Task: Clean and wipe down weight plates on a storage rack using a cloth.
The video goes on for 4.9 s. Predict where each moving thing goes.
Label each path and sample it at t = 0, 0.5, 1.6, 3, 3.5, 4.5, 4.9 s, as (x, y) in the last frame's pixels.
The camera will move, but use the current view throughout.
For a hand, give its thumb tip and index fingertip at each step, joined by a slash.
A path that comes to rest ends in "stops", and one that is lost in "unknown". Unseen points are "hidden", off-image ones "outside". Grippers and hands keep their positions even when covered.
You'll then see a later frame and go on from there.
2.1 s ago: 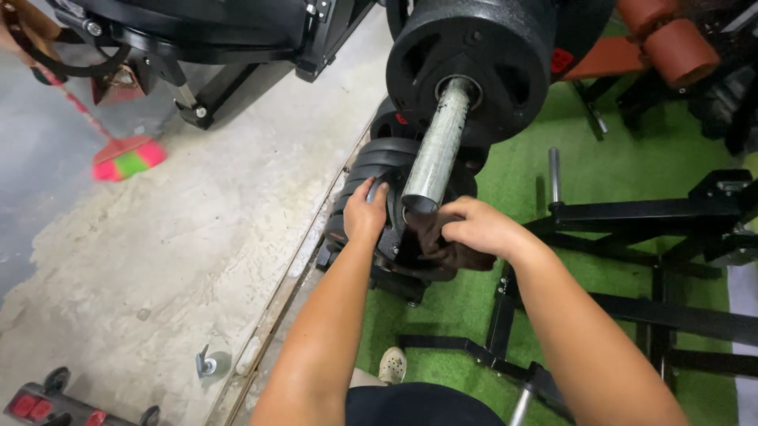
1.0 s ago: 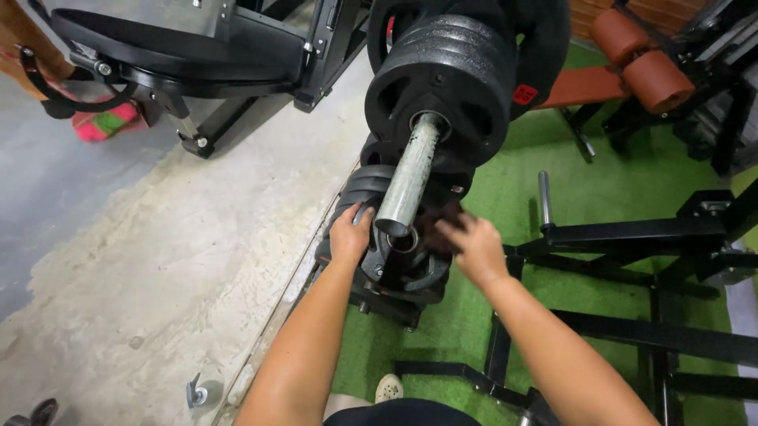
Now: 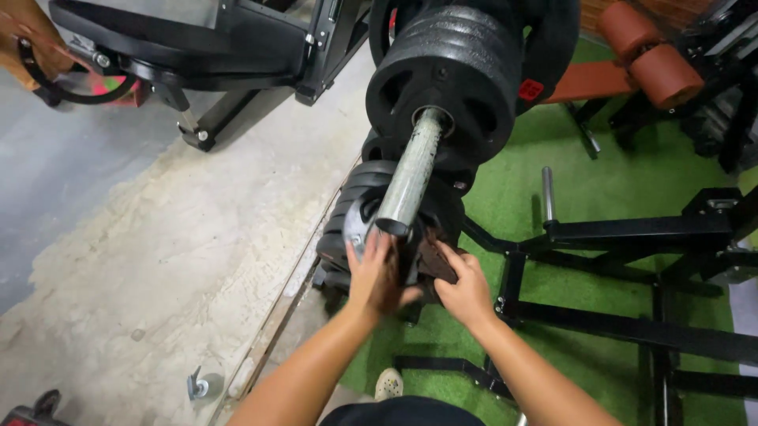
dark brown cloth: (436, 260) (425, 212) (465, 214) (407, 256) (409, 221) (447, 280) (480, 282)
small black weight plate: (393, 237) (390, 235) (378, 224) (383, 223) (388, 223) (395, 228) (396, 222)
left hand: (415, 293)/(397, 230) (395, 290)/(390, 237) (386, 281)/(384, 231) (375, 277)/(383, 227) (377, 280)/(385, 225) (407, 279)/(400, 218) (429, 268)/(412, 214)
right hand: (442, 281)/(442, 242) (427, 231)/(414, 220) (425, 223)/(421, 207) (435, 272)/(405, 257) (408, 237)/(401, 218) (465, 298)/(448, 267) (486, 292)/(489, 264)

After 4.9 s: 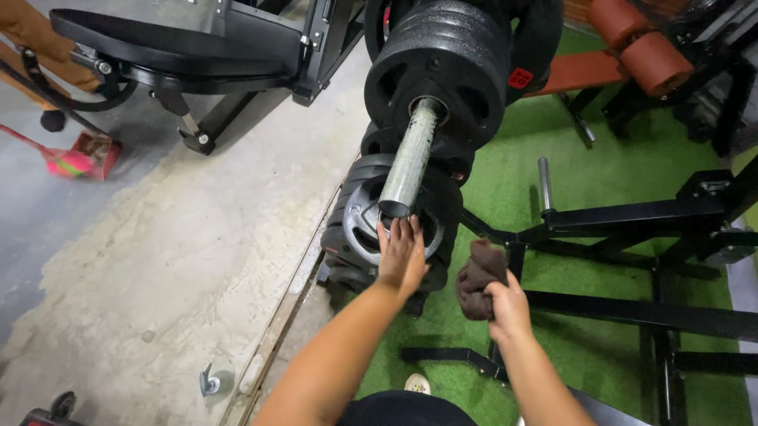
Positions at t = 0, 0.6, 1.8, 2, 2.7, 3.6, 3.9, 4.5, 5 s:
dark brown cloth: (480, 279) (439, 193) (408, 201) (374, 195) (390, 242) (465, 322) (473, 325) (445, 260) (452, 206)
small black weight plate: (394, 225) (383, 233) (390, 228) (388, 232) (387, 242) (451, 283) (472, 294) (434, 216) (424, 134)
left hand: (429, 268)/(410, 216) (378, 271)/(388, 238) (349, 229)/(349, 220) (340, 225)/(354, 223) (372, 228)/(366, 235) (442, 304)/(431, 277) (469, 334)/(460, 298) (418, 207)/(413, 175) (396, 101)/(389, 50)
right hand: (486, 289)/(488, 261) (406, 216)/(408, 193) (412, 198)/(412, 178) (383, 208)/(367, 186) (410, 258)/(390, 237) (484, 313)/(462, 298) (483, 318)/(479, 284) (461, 261)/(472, 219) (451, 219)/(501, 179)

